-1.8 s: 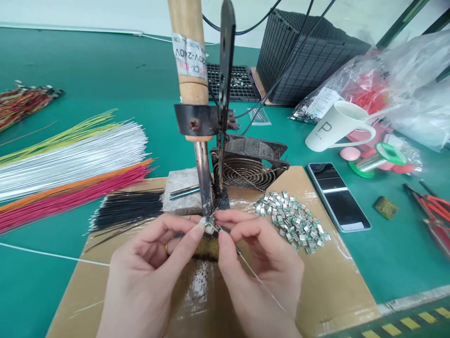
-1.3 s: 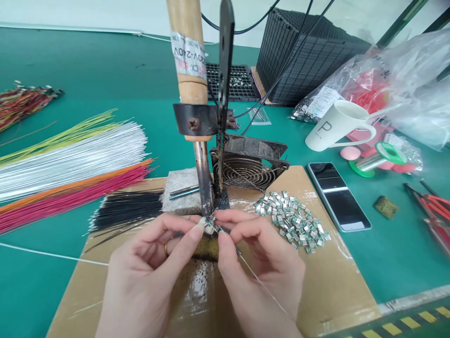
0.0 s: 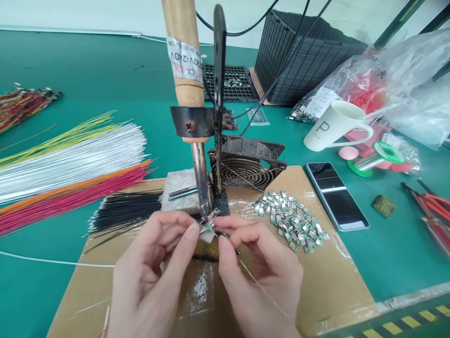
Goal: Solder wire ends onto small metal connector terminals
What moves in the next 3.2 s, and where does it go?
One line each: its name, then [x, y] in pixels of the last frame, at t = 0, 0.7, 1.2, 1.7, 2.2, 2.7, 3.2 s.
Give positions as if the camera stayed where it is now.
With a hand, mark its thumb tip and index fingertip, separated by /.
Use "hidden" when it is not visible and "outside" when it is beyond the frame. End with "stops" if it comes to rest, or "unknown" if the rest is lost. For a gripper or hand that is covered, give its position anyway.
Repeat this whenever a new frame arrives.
white wire: [84, 264] [88, 254] [91, 253] [89, 252] stops
silver solder wire: [260, 285] [260, 281] [259, 278] stops
left hand: [202, 228]/[190, 225] [205, 234]/[197, 237] [205, 228]/[197, 233] [203, 227]/[194, 229] stops
right hand: [222, 244]/[223, 256] [224, 244]/[225, 256] [219, 243]/[221, 252] [220, 239]/[220, 250] stops

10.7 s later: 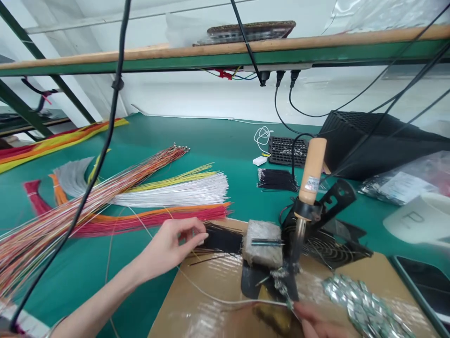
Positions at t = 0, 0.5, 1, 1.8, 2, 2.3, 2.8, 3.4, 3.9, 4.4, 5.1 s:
small metal connector: hidden hidden hidden [298, 303] [301, 304] [302, 306] [299, 292] [297, 277] [297, 272] stops
white wire: hidden hidden hidden [219, 284] [222, 269] [227, 278] [232, 279] [237, 274] [241, 270] stops
yellow wire: hidden hidden [163, 247] [215, 288] [212, 296] [216, 297] [221, 294] [224, 277] [228, 274] [231, 273] [232, 275]
left hand: [207, 229]/[202, 234] [192, 233]/[190, 232] [213, 302]/[209, 314] outside [281, 324]/[285, 319] [281, 310]/[290, 310] [277, 295]/[285, 295] [275, 287]/[280, 286] [279, 279]/[283, 279] [278, 276]/[284, 279] [279, 277]/[286, 283]

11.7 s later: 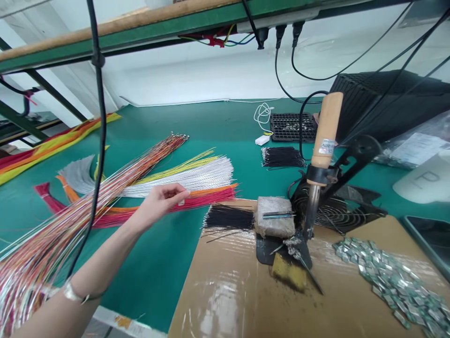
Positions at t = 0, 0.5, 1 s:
red wire: hidden [119, 287] [140, 292]

